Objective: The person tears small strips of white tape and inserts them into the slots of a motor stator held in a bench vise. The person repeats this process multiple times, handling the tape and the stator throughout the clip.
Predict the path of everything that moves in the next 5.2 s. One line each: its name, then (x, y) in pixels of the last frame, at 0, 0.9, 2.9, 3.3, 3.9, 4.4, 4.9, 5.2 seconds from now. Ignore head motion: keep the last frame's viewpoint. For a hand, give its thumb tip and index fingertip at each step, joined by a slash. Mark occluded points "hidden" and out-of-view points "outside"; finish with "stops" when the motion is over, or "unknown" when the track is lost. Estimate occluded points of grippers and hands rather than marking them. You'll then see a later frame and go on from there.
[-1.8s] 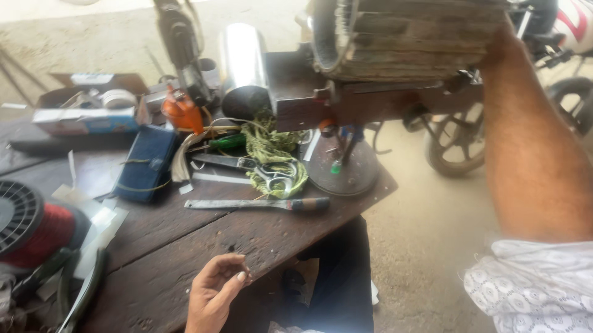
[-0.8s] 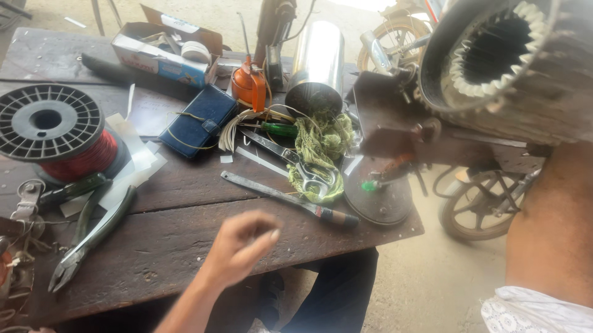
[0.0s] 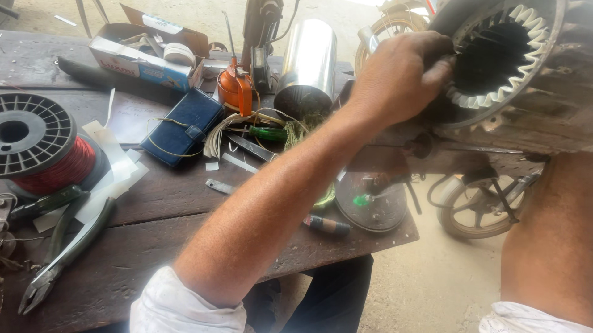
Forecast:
white insulation strip: hidden hidden (198, 200) (204, 198) (189, 207) (211, 211) (259, 224) (261, 219)
white insulation strip: hidden hidden hidden (168, 178) (167, 192) (206, 208) (238, 231) (244, 232)
white insulation strip: hidden hidden hidden hidden (138, 202) (144, 185) (151, 183) (192, 212)
white insulation strip: hidden hidden hidden (127, 207) (150, 219) (123, 206) (184, 222) (154, 219)
white insulation strip: hidden hidden hidden (191, 256) (179, 272) (187, 268) (191, 275) (196, 291)
left hand: (445, 60)/(447, 44) (455, 45)/(451, 41) (212, 221)/(185, 183) (212, 216)/(179, 174) (173, 220)/(129, 187) (169, 221)/(145, 179) (192, 209)/(152, 173) (212, 236)/(190, 198)
right hand: (523, 69)/(532, 66) (518, 64)/(526, 61) (411, 157)/(417, 154) unknown

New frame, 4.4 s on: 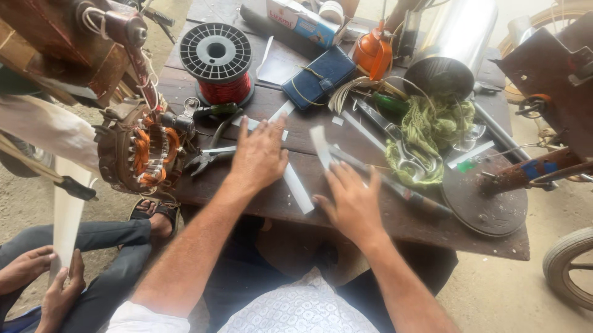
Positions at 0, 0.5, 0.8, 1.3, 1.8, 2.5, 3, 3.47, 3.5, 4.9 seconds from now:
white insulation strip: (322, 150) (360, 173) (359, 172) (374, 175) (387, 166) (344, 257) (354, 260) (364, 265) (365, 265) (352, 278)
white insulation strip: (321, 146) (341, 172) (347, 176) stops
white insulation strip: (281, 114) (284, 114) (309, 145) (319, 176) stops
white insulation strip: (259, 128) (296, 156) (279, 143) (303, 182) (299, 177) stops
white insulation strip: (296, 187) (294, 194) (299, 205) (303, 202) (292, 188) stops
left hand: (285, 152)/(280, 111) (304, 148)/(284, 109) (316, 172)/(309, 135) (319, 188)/(310, 157) (316, 191)/(314, 174) (349, 215)/(359, 204) (361, 223)/(370, 214) (361, 227)/(368, 225) (361, 228)/(368, 226) (365, 244)/(358, 241)
right hand: (317, 195)/(328, 171) (369, 189)/(378, 172) (379, 189)/(385, 178) (390, 184)/(392, 175) (394, 199)/(397, 193) (381, 235)/(362, 212) (363, 230)/(359, 220) (372, 233)/(369, 219) (373, 233)/(370, 220) (368, 239)/(368, 235)

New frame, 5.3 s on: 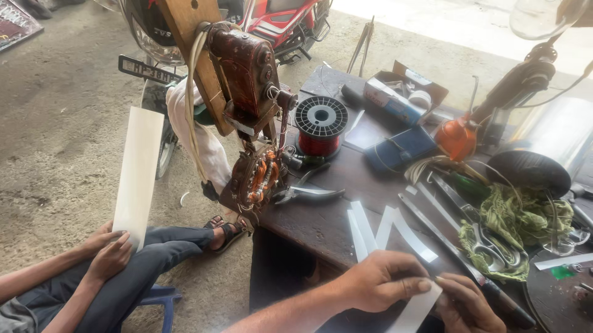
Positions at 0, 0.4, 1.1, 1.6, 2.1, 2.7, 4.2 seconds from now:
white insulation strip: (415, 310) (398, 313) (415, 291) (430, 272) (441, 286) (428, 305) (433, 326)
left hand: (426, 289)/(421, 288) (417, 308)/(416, 298) (423, 303)/(407, 296) (428, 305)/(439, 295) (423, 307)/(437, 305) (436, 272)/(441, 260) (434, 288)/(440, 282)
right hand: (441, 295)/(438, 282) (427, 307)/(425, 298) (430, 303)/(430, 297) (447, 281)/(444, 266) (452, 279)/(463, 259) (434, 290)/(446, 262) (445, 297)/(445, 285)

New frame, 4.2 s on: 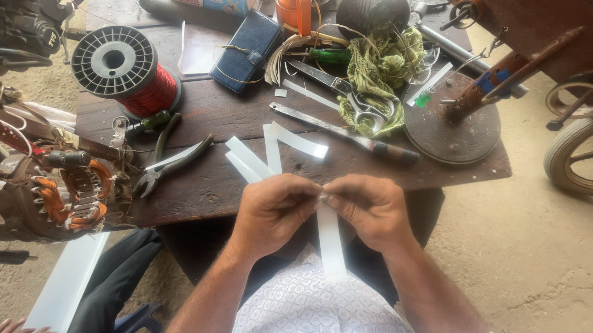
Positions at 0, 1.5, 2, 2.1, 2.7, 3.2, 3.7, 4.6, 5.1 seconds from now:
brown swivelling motor stand: (537, 37) (537, 37) (537, 37) (537, 37) (537, 37) (537, 37) (537, 37) (553, 55) (537, 58)
white insulation strip: (330, 239) (311, 241) (303, 239) (300, 247) (308, 195) (322, 201) (340, 195) hidden hidden
left hand: (318, 202)/(320, 195) (304, 214)/(308, 212) (309, 227)/(307, 225) (311, 225)/(309, 223) (298, 196)/(299, 191) (307, 204)/(311, 198) (328, 194)/(329, 190) (300, 191)/(301, 181) (318, 192)/(320, 185)
right hand: (332, 203)/(328, 193) (324, 202)/(316, 196) (315, 218)/(313, 214) (319, 216)/(315, 211) (328, 190)/(322, 182) (330, 199)/(324, 191) (360, 208)/(357, 189) outside outside

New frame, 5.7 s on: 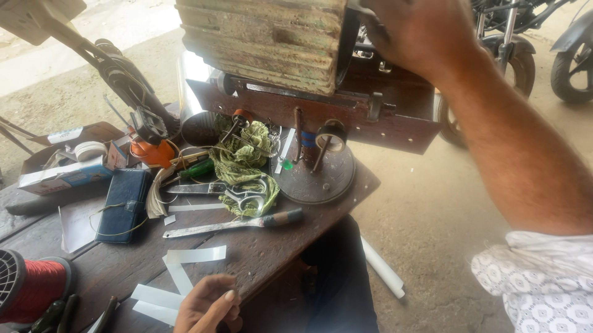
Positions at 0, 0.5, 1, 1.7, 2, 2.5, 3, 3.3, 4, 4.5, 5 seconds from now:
ribbed green motor stator: (267, 42) (271, 42) (309, 35) (273, 37) (272, 30) (269, 30) (270, 36) (273, 38) (243, 49) (204, 63) (53, 165)
brown swivelling motor stand: (313, 113) (314, 113) (338, 110) (321, 112) (325, 111) (333, 120) (333, 124) (332, 117) (267, 71) (266, 122) (153, 163)
white insulation strip: (196, 255) (196, 255) (196, 255) (196, 255) (196, 255) (196, 255) (196, 255) (196, 255) (196, 255) (167, 257) outside
left hand: (229, 294)/(231, 283) (219, 310)/(220, 298) (240, 304)/(243, 292) (233, 294)/(236, 279) (197, 195)/(203, 181) outside outside outside (164, 268)/(153, 255) (190, 260)/(189, 256) outside/(198, 264)
right hand: (377, 15)/(377, 10) (376, 14)/(376, 9) (386, 25)/(391, 19) (367, 12)/(373, 14) (364, 8)/outside (369, 8)/(368, 1) (379, 2)/(365, 3) (360, 17)/(366, 12) (338, 169)/(345, 156) (346, 206)/(351, 194) (233, 309)/(214, 298)

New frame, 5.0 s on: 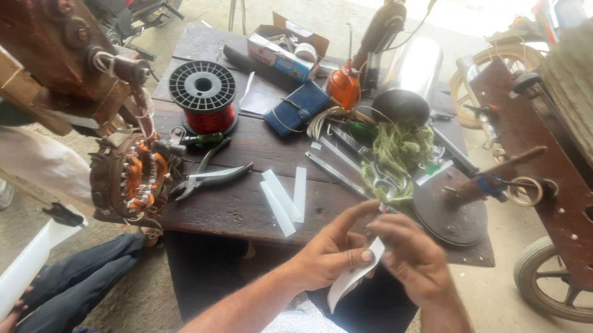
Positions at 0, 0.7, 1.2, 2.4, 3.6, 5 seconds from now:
white insulation strip: (355, 274) (319, 273) (334, 277) (338, 279) (341, 264) (348, 246)
left hand: (368, 253)/(375, 201) (340, 246)/(344, 221) (336, 245)/(340, 240) (339, 246)/(342, 238) (344, 238)/(337, 240) (352, 241)/(342, 247)
right hand: (390, 254)/(381, 235) (351, 243)/(349, 231) (349, 248)/(342, 240) (347, 248)/(345, 239) (353, 235)/(348, 230) (360, 238)/(358, 237)

